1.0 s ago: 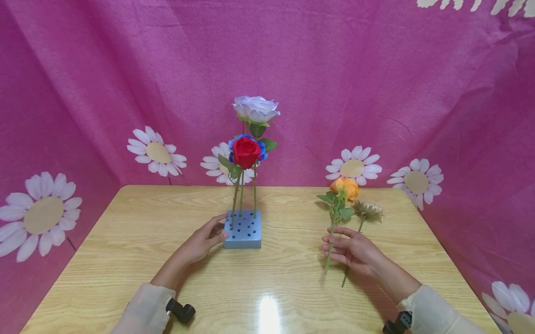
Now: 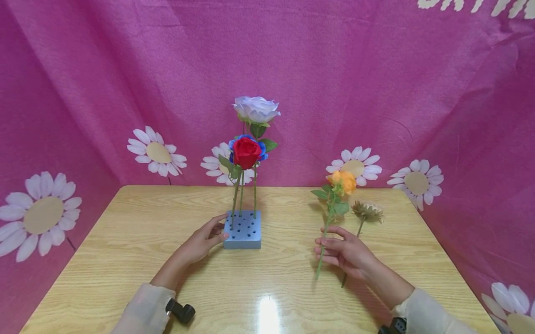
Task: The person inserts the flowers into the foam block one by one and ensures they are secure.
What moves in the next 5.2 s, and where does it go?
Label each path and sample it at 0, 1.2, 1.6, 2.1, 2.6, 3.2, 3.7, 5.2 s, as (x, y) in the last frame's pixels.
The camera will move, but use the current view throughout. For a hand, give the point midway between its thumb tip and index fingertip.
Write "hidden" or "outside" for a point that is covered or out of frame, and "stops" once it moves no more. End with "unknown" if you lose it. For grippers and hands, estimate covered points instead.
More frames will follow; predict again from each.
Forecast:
orange rose with leafy stem: (331, 207) (309, 198) (302, 192) (293, 183) (291, 176) (289, 170) (284, 165) (271, 154)
right hand: (322, 233) (301, 233) (295, 232) (286, 227) (282, 222) (276, 218) (271, 212) (258, 199)

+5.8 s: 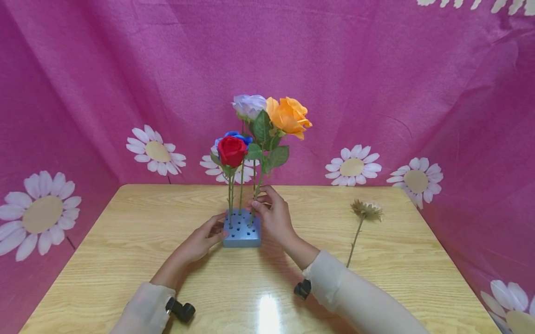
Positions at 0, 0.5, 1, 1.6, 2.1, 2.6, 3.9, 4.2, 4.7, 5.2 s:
orange rose with leafy stem: (270, 153) (266, 154) (263, 157) (262, 156) (261, 161) (258, 164) (266, 169) stops
right hand: (256, 197) (255, 197) (253, 198) (253, 198) (251, 201) (250, 202) (254, 208) (263, 208) (281, 211) (299, 215)

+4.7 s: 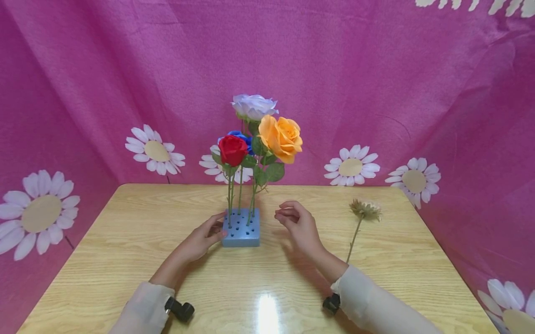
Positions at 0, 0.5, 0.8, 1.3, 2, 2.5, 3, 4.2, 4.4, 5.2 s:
cream gerbera daisy: (358, 225) (358, 225) (358, 225) (358, 225) (358, 225) (358, 225) (358, 226) (354, 224) (354, 224) (345, 220)
right hand: (280, 210) (299, 215) (312, 219) (333, 227) (353, 237) (352, 241) (350, 242) (346, 242) (343, 242) (331, 239)

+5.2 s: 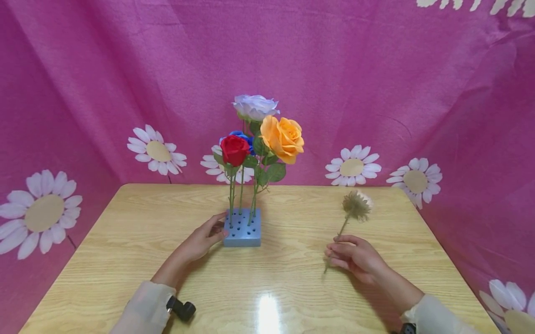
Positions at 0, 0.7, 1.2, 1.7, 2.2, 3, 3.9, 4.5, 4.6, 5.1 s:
cream gerbera daisy: (346, 220) (333, 206) (325, 200) (312, 200) (288, 195) (274, 178) (264, 176) (260, 184) (258, 185) (253, 189)
right hand: (332, 239) (318, 236) (307, 235) (294, 236) (276, 229) (263, 211) (253, 209) (251, 216) (251, 217) (250, 220)

